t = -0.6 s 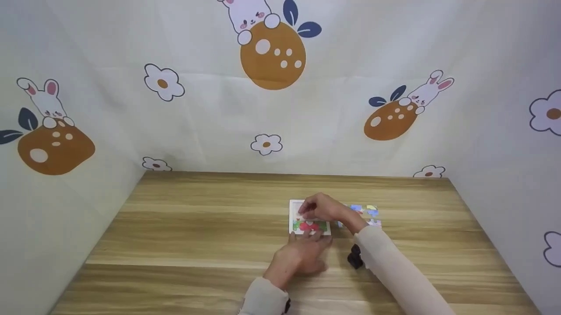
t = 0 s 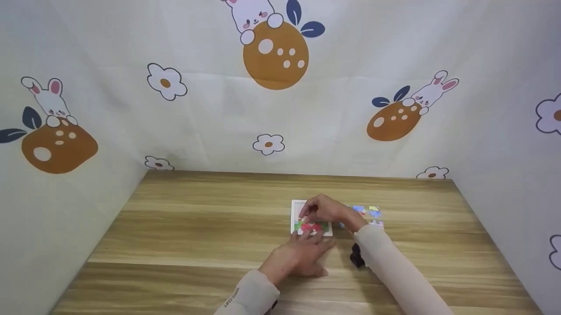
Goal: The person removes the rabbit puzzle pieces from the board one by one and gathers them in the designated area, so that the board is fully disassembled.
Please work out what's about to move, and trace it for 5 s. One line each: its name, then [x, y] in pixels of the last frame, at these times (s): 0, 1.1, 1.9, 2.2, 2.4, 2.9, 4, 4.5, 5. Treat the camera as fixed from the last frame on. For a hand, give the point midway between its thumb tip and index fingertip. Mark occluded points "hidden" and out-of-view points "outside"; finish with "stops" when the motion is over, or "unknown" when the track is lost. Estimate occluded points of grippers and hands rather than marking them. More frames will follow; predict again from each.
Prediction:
green and red corner puzzle piece: [300, 226] [301, 222] [341, 227] [349, 238] stops
right hand: [300, 222] [300, 217] [340, 221] [346, 233] [345, 234] [344, 237] [313, 221] [309, 226] [312, 221]

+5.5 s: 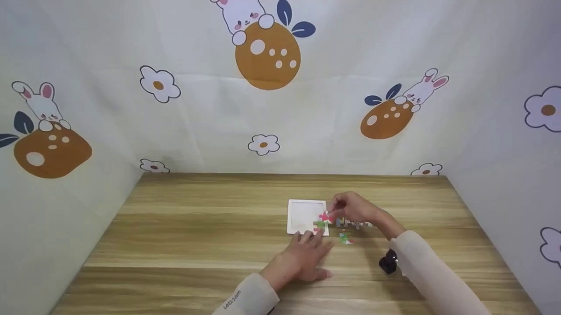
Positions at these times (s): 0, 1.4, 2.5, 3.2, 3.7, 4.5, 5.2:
red puzzle piece: [327, 218] [357, 239] stops
green and red corner puzzle piece: [320, 226] [320, 226] [320, 226] [317, 226] [318, 224] [352, 224] [378, 237]
left hand: [330, 260] [330, 260] [297, 250] [290, 246] stops
right hand: [327, 218] [360, 237] [331, 221] [314, 227] [316, 225] [349, 219] [373, 231]

